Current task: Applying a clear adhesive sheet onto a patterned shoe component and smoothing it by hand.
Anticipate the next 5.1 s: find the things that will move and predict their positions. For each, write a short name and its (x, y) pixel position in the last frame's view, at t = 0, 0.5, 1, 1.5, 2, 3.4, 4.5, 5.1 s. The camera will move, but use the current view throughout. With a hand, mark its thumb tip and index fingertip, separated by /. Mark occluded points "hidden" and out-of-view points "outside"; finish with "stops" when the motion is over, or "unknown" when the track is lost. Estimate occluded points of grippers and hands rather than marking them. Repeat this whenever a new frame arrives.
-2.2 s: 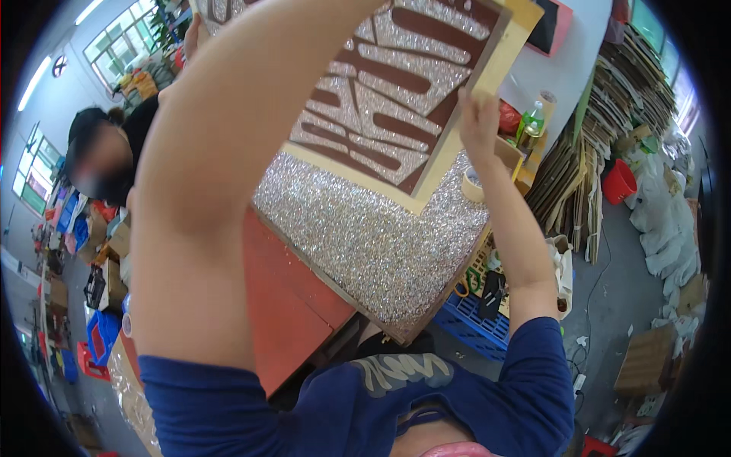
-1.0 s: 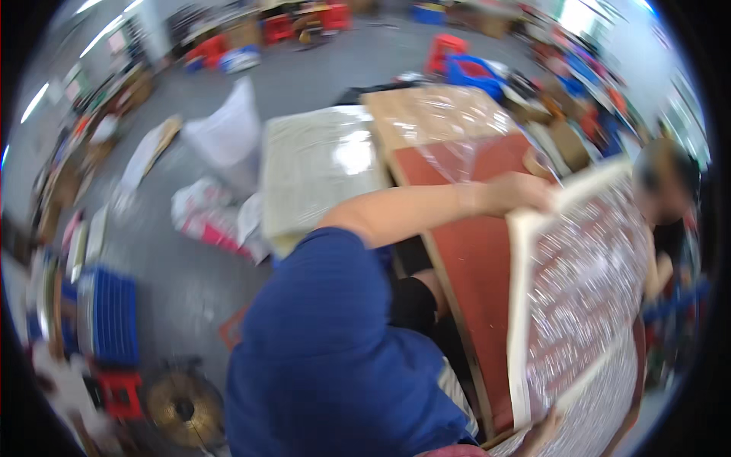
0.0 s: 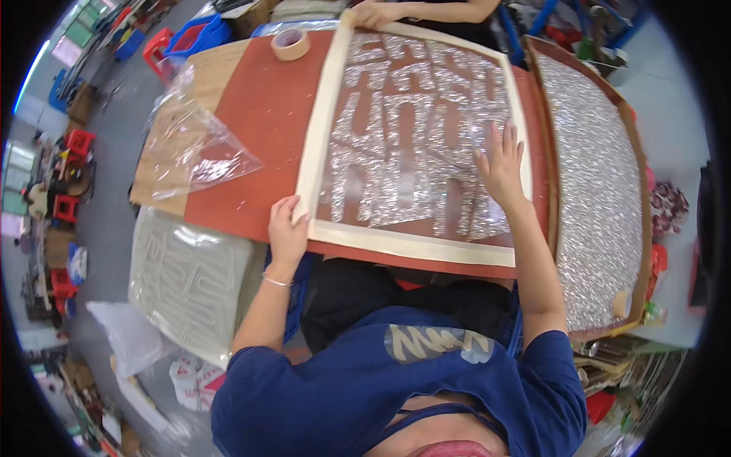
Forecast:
brown cut-out stencil with masking tape border: (413, 135) (423, 134) (437, 135) (432, 138) (434, 135) stops
clear adhesive sheet with rhinestone patterns: (413, 135) (423, 134) (434, 134) stops
left hand: (304, 218)/(299, 201) (295, 214)/(297, 211) (286, 212)/(298, 213) (299, 221)/(302, 223) (305, 223)/(301, 214) (324, 242)/(315, 219) (327, 223)/(311, 192) (321, 205)/(303, 187)
right hand: (477, 154)/(494, 126) (394, 173)/(401, 150) (297, 224)/(307, 219) (308, 208)/(315, 211) (334, 195)/(336, 200) (329, 219)/(333, 213) (324, 210)/(326, 206) (363, 215)/(368, 192)

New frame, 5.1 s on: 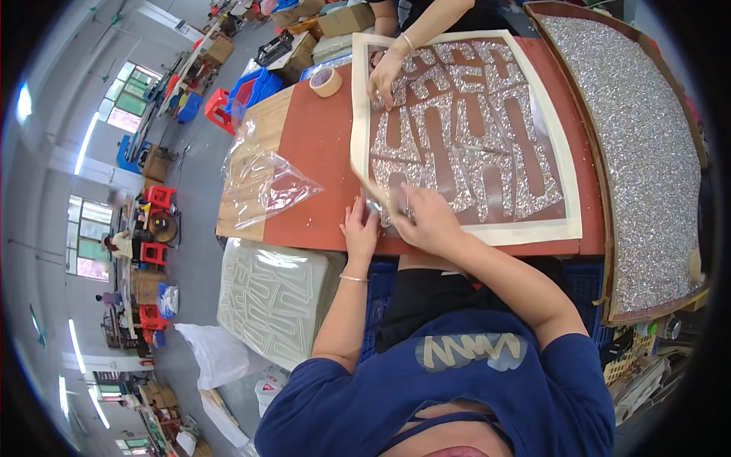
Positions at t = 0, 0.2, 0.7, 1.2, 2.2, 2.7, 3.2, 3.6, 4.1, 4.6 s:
brown cut-out stencil with masking tape border: (459, 126) (462, 127) (463, 127) (473, 115) (461, 127) (455, 124) (458, 126) (464, 124) (463, 128) (458, 130)
left hand: (381, 212)/(365, 200) (393, 210)/(360, 196) (411, 233)/(397, 212) (397, 219)/(388, 205) (378, 170)/(374, 150) (390, 165)/(384, 148) (388, 120)/(383, 113) (396, 108)/(394, 105) (397, 106)/(397, 107) (385, 111)/(399, 124)
right hand: (407, 210)/(409, 189) (415, 232)/(414, 206) (421, 228)/(423, 220) (462, 150)/(464, 150) (405, 140)/(404, 133) (379, 117)/(388, 111) (420, 155)/(419, 141) (436, 178)/(433, 158) (435, 173)/(430, 156) (420, 145)/(423, 141)

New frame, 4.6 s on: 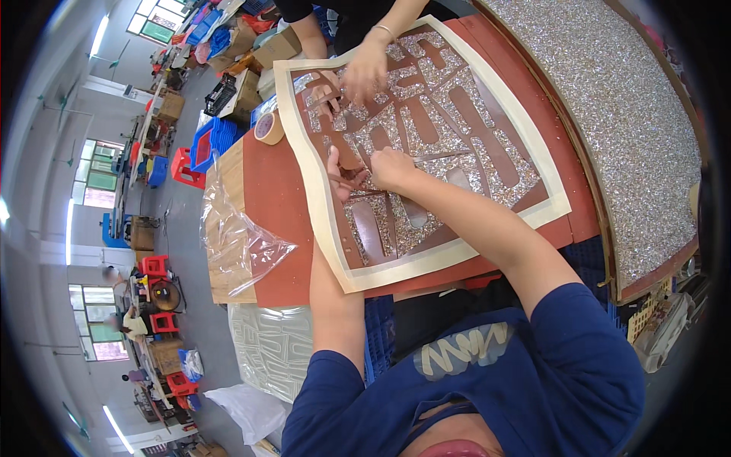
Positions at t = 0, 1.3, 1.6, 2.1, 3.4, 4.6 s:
brown cut-out stencil with masking tape border: (413, 143) (410, 136) (413, 133) (418, 141) (408, 137) (444, 60)
left hand: (332, 145)/(351, 154) (379, 179)/(375, 176) (382, 178)/(377, 167) (388, 193)/(385, 184) (410, 180)/(399, 169) (449, 197)/(449, 183)
right hand: (377, 173)/(380, 167) (381, 175)/(382, 172) (386, 179)/(390, 173) (427, 221)/(429, 220) (449, 200)/(448, 178) (508, 141)/(516, 141)

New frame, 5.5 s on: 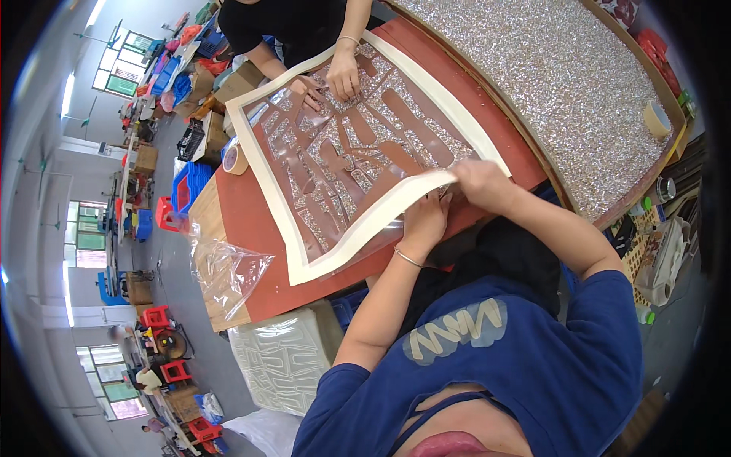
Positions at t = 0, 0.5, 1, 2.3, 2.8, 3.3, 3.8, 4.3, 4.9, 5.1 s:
brown cut-out stencil with masking tape border: (354, 149) (354, 150) (356, 149) (342, 154) (322, 135) (331, 146) (339, 146) (349, 133) (362, 137) (370, 132)
left hand: (449, 197)/(437, 179) (439, 198)/(427, 177) (442, 203)/(434, 177) (445, 197)/(436, 182) (444, 199)/(437, 190) (425, 188)/(428, 182) (412, 162)/(403, 149) (406, 139)/(392, 127) (419, 142)/(405, 134) (428, 139)/(412, 130)
right hand: (460, 181)/(456, 172) (448, 161)/(446, 156) (452, 169)/(449, 162) (450, 158)/(444, 151) (434, 141)/(431, 132) (431, 140)/(412, 129) (427, 133)/(424, 127) (435, 109)/(428, 116) (469, 206)/(463, 177) (471, 188)/(468, 181)

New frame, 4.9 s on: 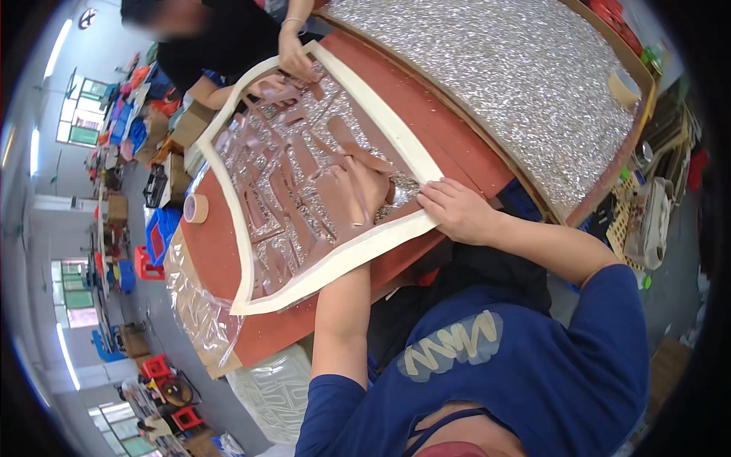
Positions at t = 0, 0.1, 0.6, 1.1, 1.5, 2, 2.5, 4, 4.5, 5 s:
brown cut-out stencil with masking tape border: (311, 169) (317, 163) (279, 112) (306, 154) (267, 155) (255, 147) (488, 22) (451, 43) (468, 46) (492, 58)
clear adhesive sheet with rhinestone patterns: (318, 171) (318, 171) (318, 171) (318, 171) (318, 171) (318, 171) (318, 171) (320, 188) (323, 188) (335, 192)
left hand: (372, 162)/(357, 156) (380, 158)/(363, 151) (390, 159)/(355, 148) (378, 167)/(358, 143) (365, 175)/(337, 154) (358, 158)/(323, 137) (391, 152)/(351, 147) (291, 309)/(285, 304) (310, 309)/(302, 305) (309, 310)/(303, 306)
right hand: (436, 222)/(424, 193) (435, 203)/(430, 196) (339, 9)/(356, 7) (445, 160)/(427, 147) (449, 116)/(426, 111) outside (648, 33)/(637, 18) (468, 108)/(459, 103) (559, 159)/(552, 150) (555, 171)/(550, 163)

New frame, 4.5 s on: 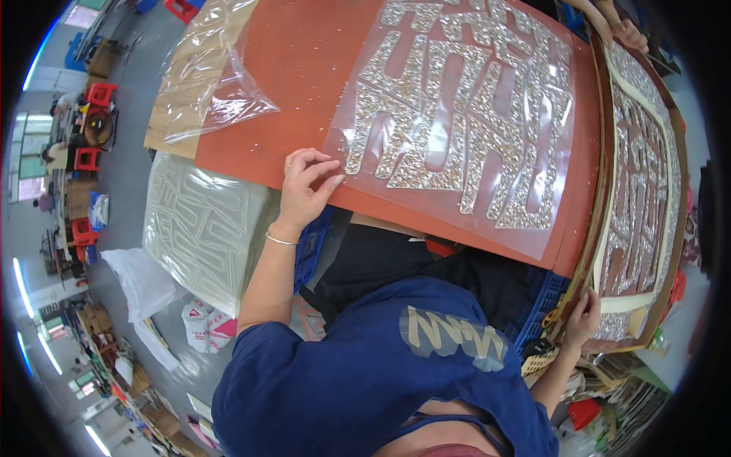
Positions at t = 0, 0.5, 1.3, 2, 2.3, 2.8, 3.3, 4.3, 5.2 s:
brown cut-out stencil with masking tape border: (637, 189) (632, 209) (624, 230) (627, 225) (627, 221) (638, 203) (644, 197) stops
clear adhesive sheet with rhinestone patterns: (463, 103) (458, 113) (456, 127) (459, 124) (462, 116) (472, 101) (463, 94) stops
left hand: (341, 181)/(338, 169) (338, 180)/(338, 170) (452, 233)/(451, 207) (453, 232)/(454, 205) (449, 224)/(450, 203) (456, 221)/(457, 208) (278, 146)/(277, 137) (234, 114)/(238, 126) (288, 328)/(293, 322)
right hand: (589, 298)/(593, 289) (579, 299)/(582, 291) (580, 295)/(584, 292) (580, 295)/(583, 293) (584, 291)/(589, 287) (591, 305)/(587, 308) (644, 258)/(659, 244) (471, 266)/(465, 263) (564, 245)/(566, 242)

